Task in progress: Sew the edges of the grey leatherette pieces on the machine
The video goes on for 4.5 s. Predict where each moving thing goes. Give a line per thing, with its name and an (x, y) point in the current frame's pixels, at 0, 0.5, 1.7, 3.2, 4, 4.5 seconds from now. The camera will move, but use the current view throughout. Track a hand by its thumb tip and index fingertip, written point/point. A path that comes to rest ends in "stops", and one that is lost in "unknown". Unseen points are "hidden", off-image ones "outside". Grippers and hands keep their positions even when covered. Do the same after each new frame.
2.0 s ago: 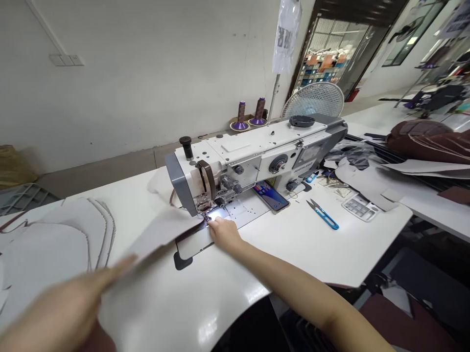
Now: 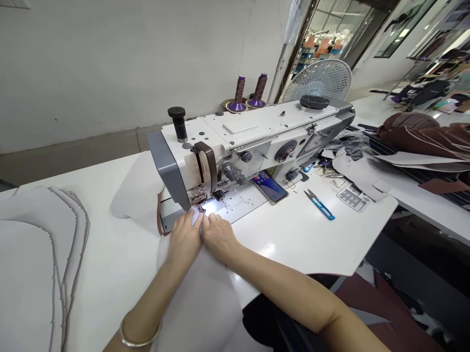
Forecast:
grey leatherette piece: (202, 293) (202, 290) (203, 278) (201, 257) (171, 224) (166, 217)

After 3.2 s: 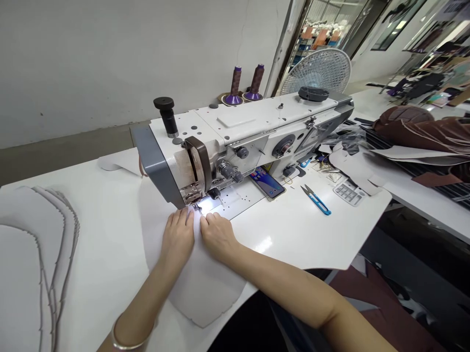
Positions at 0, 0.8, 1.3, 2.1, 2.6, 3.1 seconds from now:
grey leatherette piece: (197, 256) (165, 223) (160, 216) (156, 213) (156, 212) (153, 209)

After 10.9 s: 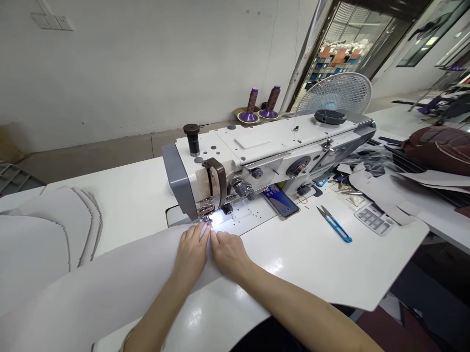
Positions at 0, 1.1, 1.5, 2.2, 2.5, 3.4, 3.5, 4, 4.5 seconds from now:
grey leatherette piece: (110, 288) (110, 284) (101, 274) (125, 219) (128, 217) (126, 205) stops
left hand: (203, 238)/(209, 228) (203, 238)/(207, 228) (200, 235)/(205, 225) (192, 232)/(201, 223) (203, 239)/(207, 230) (201, 234)/(206, 226) (198, 232)/(204, 223) (196, 231)/(203, 221) (199, 233)/(200, 223)
right hand: (218, 243)/(212, 238) (212, 238)/(209, 235) (212, 234)/(210, 235) (216, 234)/(213, 235) (215, 235)/(212, 237) (213, 234)/(210, 236) stops

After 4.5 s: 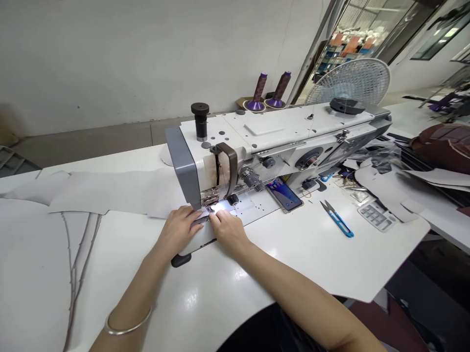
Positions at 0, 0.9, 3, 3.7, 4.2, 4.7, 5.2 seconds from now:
grey leatherette piece: (125, 193) (126, 201) (202, 245) (202, 268) (203, 287) (211, 288) (210, 288)
right hand: (217, 221)/(214, 223) (216, 221)/(213, 223) (209, 227)/(212, 231) unknown

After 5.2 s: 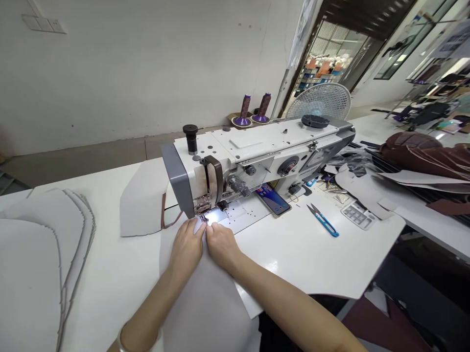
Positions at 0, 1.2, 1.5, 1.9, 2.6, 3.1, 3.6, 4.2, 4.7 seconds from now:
grey leatherette piece: (206, 298) (204, 292) (203, 289) (202, 280) hidden hidden (205, 254) (171, 227) (168, 226)
left hand: (197, 233)/(204, 224) (197, 234)/(203, 227) (198, 234)/(202, 226) (198, 235)/(202, 226) (202, 240)/(214, 225) unknown

